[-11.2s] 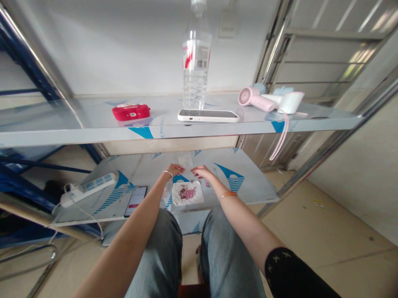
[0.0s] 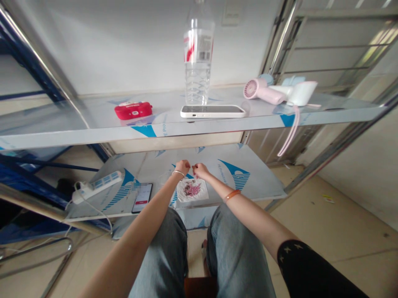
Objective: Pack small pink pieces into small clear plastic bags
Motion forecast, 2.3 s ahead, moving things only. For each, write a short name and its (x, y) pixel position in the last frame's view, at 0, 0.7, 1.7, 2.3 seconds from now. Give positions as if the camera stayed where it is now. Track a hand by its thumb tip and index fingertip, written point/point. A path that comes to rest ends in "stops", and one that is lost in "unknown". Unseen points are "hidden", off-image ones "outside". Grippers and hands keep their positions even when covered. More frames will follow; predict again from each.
small clear plastic bag: (192, 171) (190, 174) (197, 168) (195, 164)
left hand: (187, 168)/(189, 167) (189, 173)/(192, 170) (193, 169)/(197, 165) (186, 157)/(186, 157)

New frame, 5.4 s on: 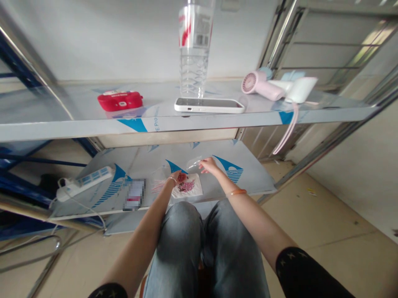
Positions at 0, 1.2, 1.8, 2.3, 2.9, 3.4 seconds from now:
small clear plastic bag: (194, 164) (192, 168) (194, 209) (186, 249) (181, 234) (183, 214)
left hand: (181, 169)/(184, 169) (186, 162)/(186, 166) (192, 212)/(187, 205) (184, 222)/(187, 222) (177, 243)/(175, 242) (180, 221)/(177, 228)
right hand: (199, 164)/(199, 166) (199, 165)/(198, 168) (200, 199)/(198, 201) (202, 227)/(198, 233) (186, 240)/(188, 240) (188, 224)/(190, 229)

